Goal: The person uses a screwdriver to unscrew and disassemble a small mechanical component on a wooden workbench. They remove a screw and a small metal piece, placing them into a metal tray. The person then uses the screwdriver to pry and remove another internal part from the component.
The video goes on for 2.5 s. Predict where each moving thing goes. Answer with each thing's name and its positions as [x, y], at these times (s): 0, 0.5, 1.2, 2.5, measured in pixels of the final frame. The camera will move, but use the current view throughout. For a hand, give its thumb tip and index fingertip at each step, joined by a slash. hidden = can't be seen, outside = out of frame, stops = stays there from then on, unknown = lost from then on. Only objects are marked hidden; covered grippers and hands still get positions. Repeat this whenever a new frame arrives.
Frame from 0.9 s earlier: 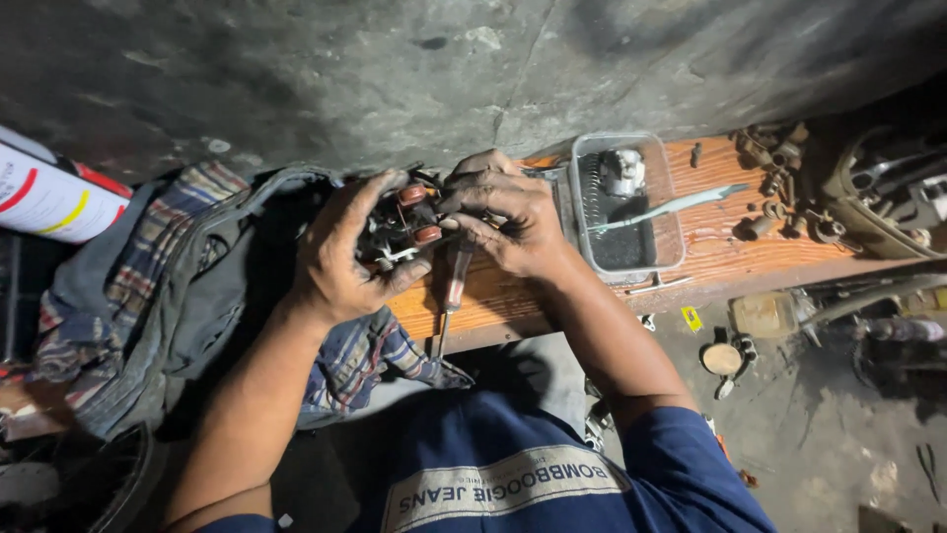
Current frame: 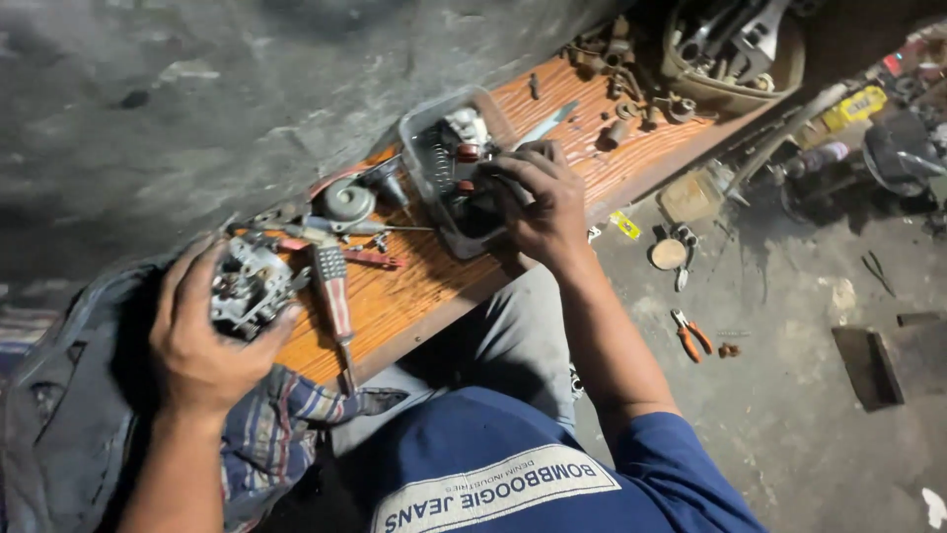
brown twin carburetor float: [469, 167] [481, 156] hidden [464, 190]
left hand: [292, 301]/[219, 247] [298, 303]/[229, 249] [297, 308]/[224, 251] [302, 319]/[212, 247]
right hand: [490, 180]/[487, 165] [486, 171]/[489, 154] [478, 181]/[487, 167] [466, 179]/[466, 162]

